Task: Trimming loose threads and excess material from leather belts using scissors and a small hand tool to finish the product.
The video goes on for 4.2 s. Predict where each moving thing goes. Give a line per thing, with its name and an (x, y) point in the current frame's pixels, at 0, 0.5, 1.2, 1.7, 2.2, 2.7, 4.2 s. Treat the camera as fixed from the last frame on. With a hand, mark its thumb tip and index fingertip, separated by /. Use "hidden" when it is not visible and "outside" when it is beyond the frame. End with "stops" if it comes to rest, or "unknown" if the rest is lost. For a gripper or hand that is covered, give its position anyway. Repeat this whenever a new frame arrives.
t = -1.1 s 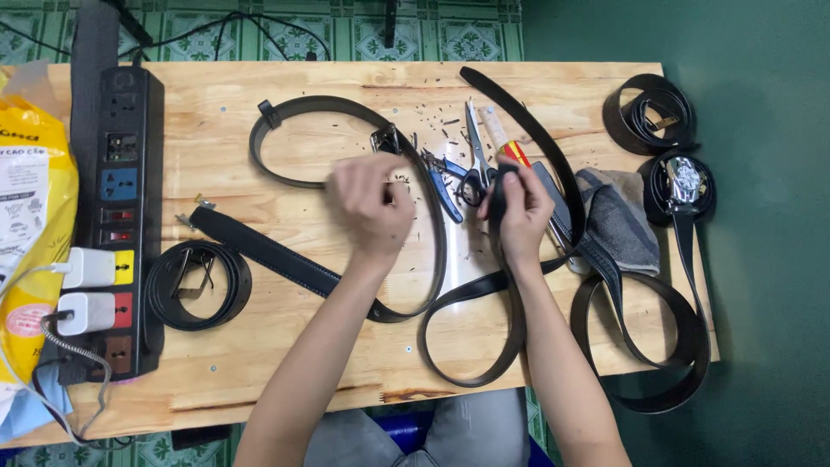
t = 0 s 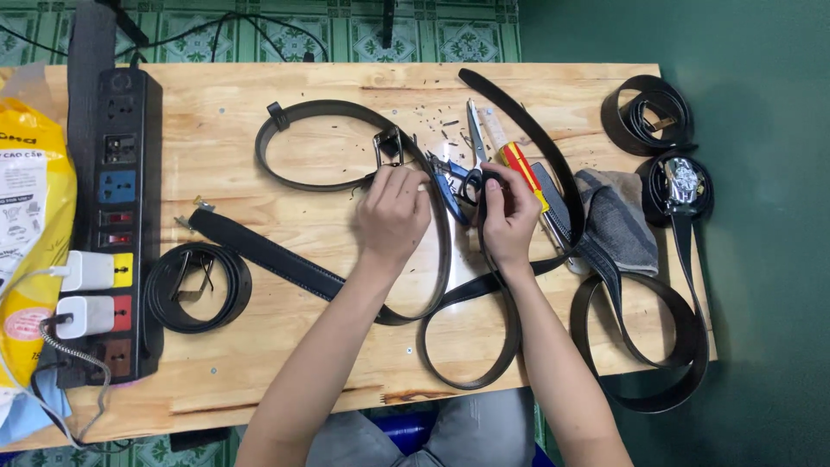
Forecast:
black and silver belt buckle: (388, 147) (388, 147) (402, 180) (411, 178) (412, 174) (417, 170) (433, 164)
left hand: (412, 188)/(426, 181) (430, 172)/(425, 168) (403, 181)/(394, 149) (410, 193)/(410, 163) (414, 182)/(408, 174) (412, 174)/(420, 156) (434, 177)/(424, 156)
right hand: (497, 178)/(485, 162) (448, 199)/(453, 190) (477, 181)/(473, 187) (474, 182)/(471, 188) (474, 182)/(471, 188) (478, 180)/(474, 183) (484, 178)/(475, 170)

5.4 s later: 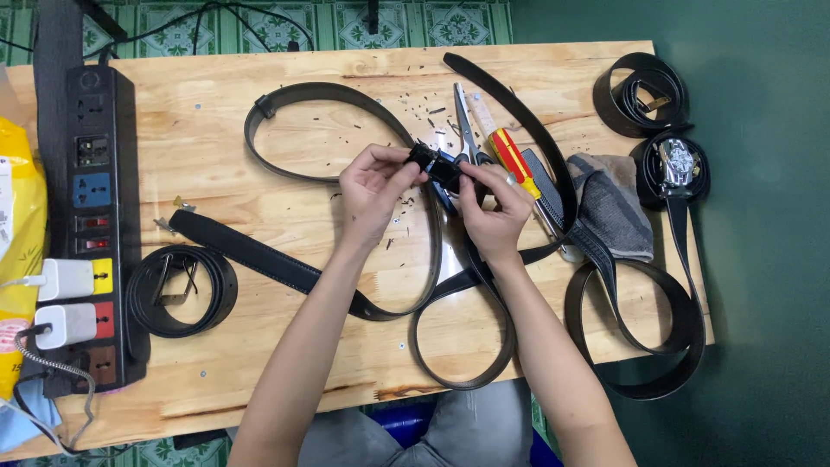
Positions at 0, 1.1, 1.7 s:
black and silver belt buckle: (427, 160) (440, 167) (445, 171)
left hand: (417, 166)/(408, 157) (434, 177)/(420, 133) (439, 182)/(425, 136)
right hand: (462, 172)/(459, 165) (448, 185)/(464, 149) (443, 185)/(462, 152)

